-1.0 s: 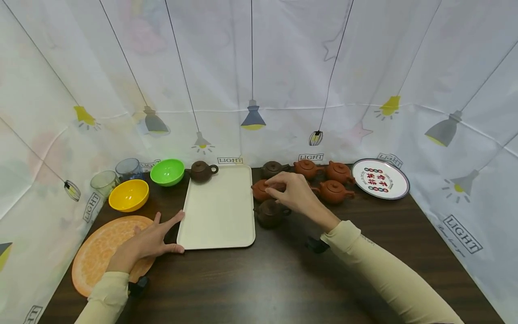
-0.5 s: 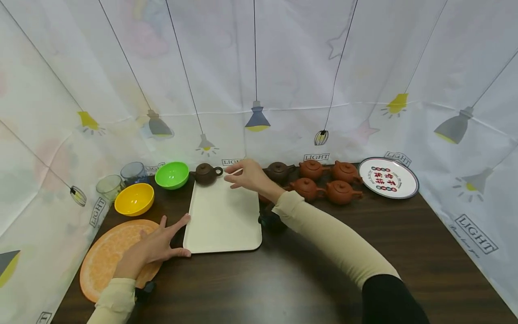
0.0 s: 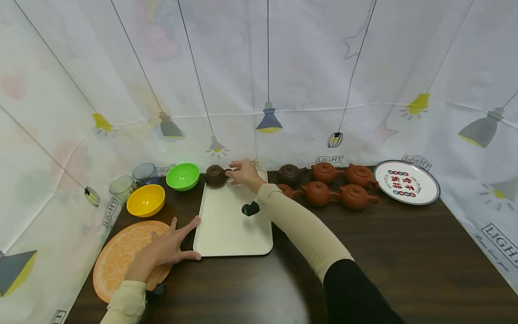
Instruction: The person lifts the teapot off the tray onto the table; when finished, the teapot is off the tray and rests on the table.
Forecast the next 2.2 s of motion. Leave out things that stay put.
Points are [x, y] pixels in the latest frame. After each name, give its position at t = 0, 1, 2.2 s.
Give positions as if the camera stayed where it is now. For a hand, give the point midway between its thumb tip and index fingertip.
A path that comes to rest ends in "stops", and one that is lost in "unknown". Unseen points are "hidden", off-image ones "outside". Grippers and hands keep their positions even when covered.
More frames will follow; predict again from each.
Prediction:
dark brown clay teapot: [215, 176] [216, 177] [317, 197]
right hand: [238, 168] [235, 172] [340, 196]

